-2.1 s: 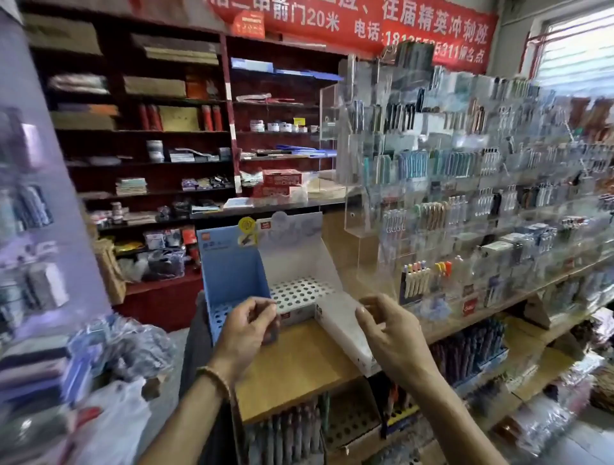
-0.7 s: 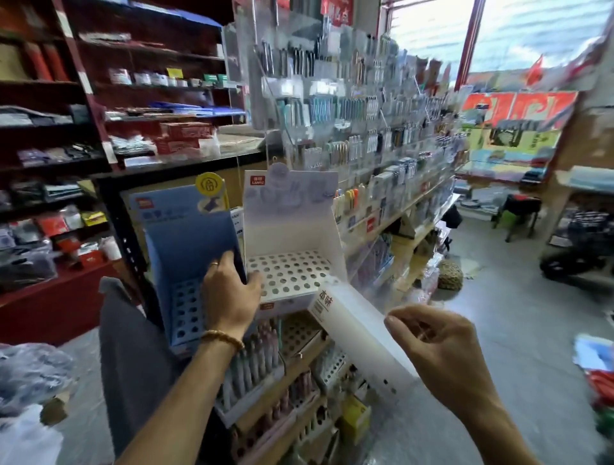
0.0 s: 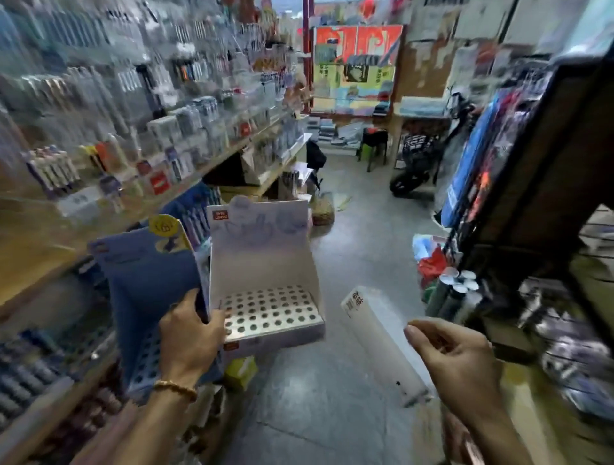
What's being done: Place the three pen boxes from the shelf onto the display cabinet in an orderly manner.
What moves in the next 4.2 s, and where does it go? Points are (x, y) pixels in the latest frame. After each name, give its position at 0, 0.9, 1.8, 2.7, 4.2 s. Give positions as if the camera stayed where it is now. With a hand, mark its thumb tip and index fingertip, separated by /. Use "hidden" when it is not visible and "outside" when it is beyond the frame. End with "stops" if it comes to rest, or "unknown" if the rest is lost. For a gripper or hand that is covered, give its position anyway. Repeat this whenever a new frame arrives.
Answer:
blue cardboard pen box: (153, 302) (314, 195) (347, 137) (359, 114) (309, 96)
white cardboard pen box: (266, 278) (360, 203) (373, 144) (378, 118) (320, 94)
clear plastic pen box with white base: (386, 345) (404, 220) (401, 144) (398, 115) (333, 90)
left hand: (218, 306)/(211, 303) (333, 211)/(332, 208) (357, 149)/(356, 147) (366, 122)/(365, 121) (314, 99)/(312, 99)
right hand: (403, 331)/(406, 331) (411, 222)/(409, 218) (405, 142)/(405, 142) (400, 113)/(401, 113) (334, 89)/(334, 86)

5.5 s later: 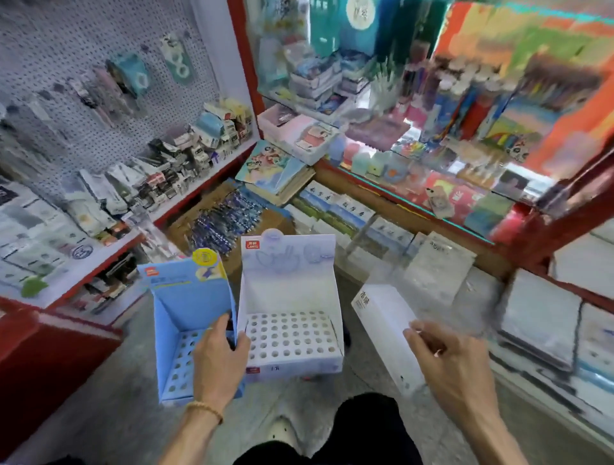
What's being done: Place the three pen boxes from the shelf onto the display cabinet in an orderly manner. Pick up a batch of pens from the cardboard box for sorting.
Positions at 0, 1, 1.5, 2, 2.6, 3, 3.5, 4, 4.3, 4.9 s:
blue cardboard pen box: (190, 326) (311, 209) (329, 209) (329, 207) (312, 194) (312, 194) (315, 194) (314, 200) stops
white cardboard pen box: (290, 307) (359, 214) (365, 221) (361, 219) (346, 213) (344, 211) (335, 207) (335, 208) (335, 208) hidden
clear plastic pen box with white base: (391, 334) (385, 244) (392, 241) (389, 241) (389, 241) (389, 241) (389, 241) hidden hidden hidden
left hand: (240, 331)/(232, 319) (335, 215)/(334, 211) (343, 222)/(345, 211) (342, 220)/(341, 214) (320, 205)/(317, 208) (314, 206)/(313, 211) (312, 206)/(312, 202) (269, 212)/(269, 210) (239, 224)/(238, 224) (211, 238)/(192, 243)
right hand: (406, 334)/(407, 328) (387, 241)/(386, 242) (384, 244)/(383, 245) (372, 233)/(378, 231) (351, 218)/(362, 213) (359, 225)/(357, 228) (345, 207)/(350, 204) (298, 193)/(298, 191) (267, 197)/(265, 196) (242, 206)/(242, 198)

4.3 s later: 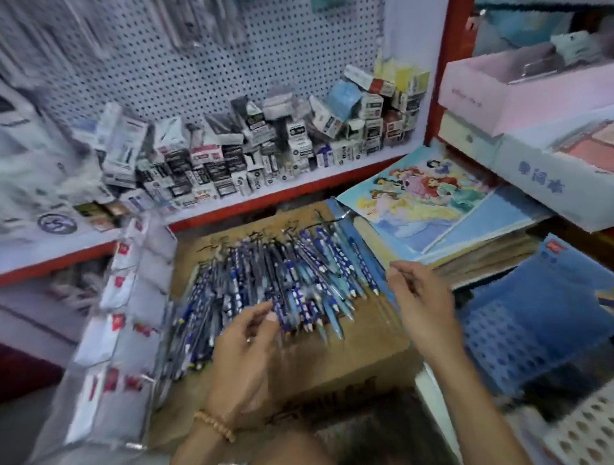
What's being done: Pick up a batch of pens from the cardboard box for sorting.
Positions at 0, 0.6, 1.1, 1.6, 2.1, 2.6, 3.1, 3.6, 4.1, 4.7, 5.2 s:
left hand: (276, 310)/(277, 306) (209, 305)/(175, 294) (246, 287)/(217, 265) (229, 256)/(209, 250) (231, 263)/(211, 254) (217, 277)/(198, 270) (223, 302)/(191, 284) (217, 322)/(183, 303) (252, 323)/(216, 303) (224, 276)/(201, 262) (238, 261)/(207, 260)
right hand: (389, 268)/(385, 263) (319, 261)/(331, 243) (296, 262)/(297, 243) (276, 240)/(292, 223) (255, 223)/(269, 221) (244, 241)/(259, 254) (307, 264)/(325, 250) (312, 281)/(330, 259) (278, 304)/(302, 271) (284, 255)/(299, 236) (267, 233)/(291, 245)

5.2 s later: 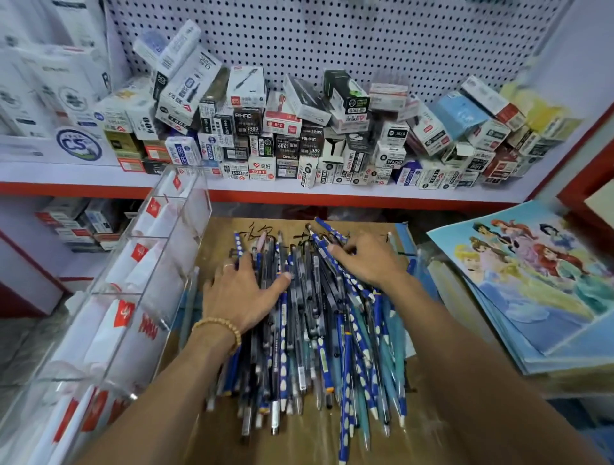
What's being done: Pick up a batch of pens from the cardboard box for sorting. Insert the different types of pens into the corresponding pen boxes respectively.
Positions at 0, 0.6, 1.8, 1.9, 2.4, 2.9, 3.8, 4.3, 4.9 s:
bunch of blue pencils, pale pens and black pens: hidden (264, 248) (277, 179) (289, 183) (341, 226) (337, 210) outside hidden hidden
bunch of blue dotted pencils and black pens: hidden (324, 241) (390, 180) (398, 185) (399, 212) (428, 198) outside hidden hidden
left hand: (290, 271)/(246, 253) (275, 260)/(261, 264) (300, 198)/(283, 204) (315, 203)/(294, 208) (370, 268)/(351, 238) (355, 228)/(341, 234) outside unknown
right hand: (327, 245)/(348, 267) (320, 248)/(329, 255) (383, 149)/(372, 158) (393, 150)/(383, 167) (397, 182)/(388, 180) (426, 167)/(421, 178) outside unknown

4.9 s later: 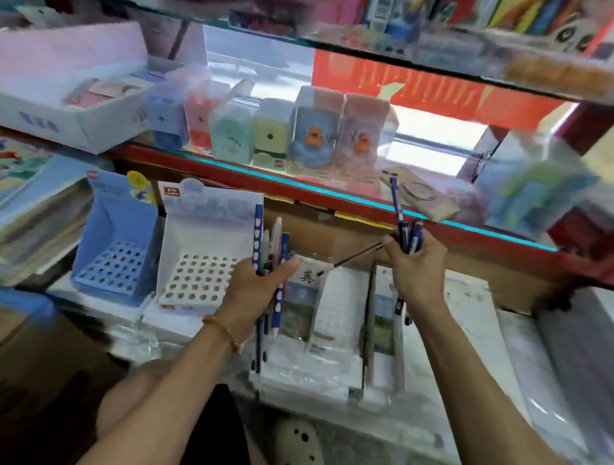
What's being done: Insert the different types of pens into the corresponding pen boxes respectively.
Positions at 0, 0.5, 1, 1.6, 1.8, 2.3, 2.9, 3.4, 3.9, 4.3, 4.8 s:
bunch of blue pencils, pale pens and black pens: (267, 280) (284, 286) (299, 287) (269, 305) (248, 290) (222, 252) (60, 231) outside outside outside outside
bunch of blue dotted pencils and black pens: (407, 249) (426, 257) (384, 250) (340, 243) (327, 242) (300, 251) (177, 218) (119, 215) (98, 236) (71, 260) (87, 244)
black gel pen: (353, 258) (366, 251) (351, 261) (311, 261) stops
blue pencil with white dots: hidden hidden (365, 221) (312, 219) (302, 225) (266, 233) (129, 241) (85, 221) (66, 254) (47, 272) (43, 270)
left hand: (293, 259)/(288, 273) (309, 271)/(303, 274) (326, 284)/(318, 282) (297, 293)/(294, 289) (274, 273)/(271, 274) (245, 216)/(243, 227) (97, 196)/(95, 209) outside outside outside outside
right hand: (385, 235)/(390, 244) (408, 238)/(412, 242) (368, 242)/(374, 251) (315, 241)/(330, 250) (306, 245)/(316, 249) (263, 258)/(284, 263) (130, 222)/(140, 221) (83, 206)/(92, 210) (72, 233)/(84, 239) (46, 272)/(54, 273) (60, 207)/(43, 224)

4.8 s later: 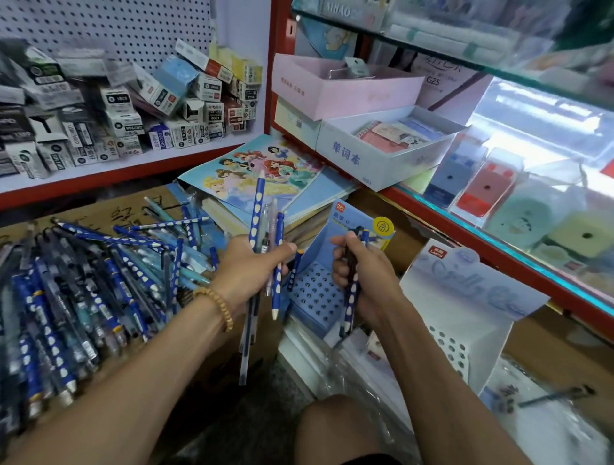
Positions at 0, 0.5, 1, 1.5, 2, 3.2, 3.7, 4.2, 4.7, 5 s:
bunch of blue pencils, pale pens and black pens: (261, 264) (347, 306) (490, 381) (501, 404) (497, 409) (552, 443) (520, 415) (504, 414) (499, 403) (499, 387)
bunch of blue dotted pencils and black pens: (353, 273) (437, 301) outside outside outside outside outside outside outside outside
black gel pen: hidden (400, 298) (600, 378) outside (603, 421) (582, 409) stops
left hand: (293, 244)/(286, 258) (389, 302)/(384, 302) (533, 378)/(535, 400) (542, 380)/(536, 410) (535, 384)/(529, 406) (612, 444)/(607, 454) (558, 407)/(559, 423) (545, 399)/(539, 405) (540, 393)/(527, 397) (541, 371)/(536, 377)
right hand: (346, 233)/(330, 242) (428, 249)/(408, 265) outside outside outside outside outside outside (595, 396)/(609, 409) outside

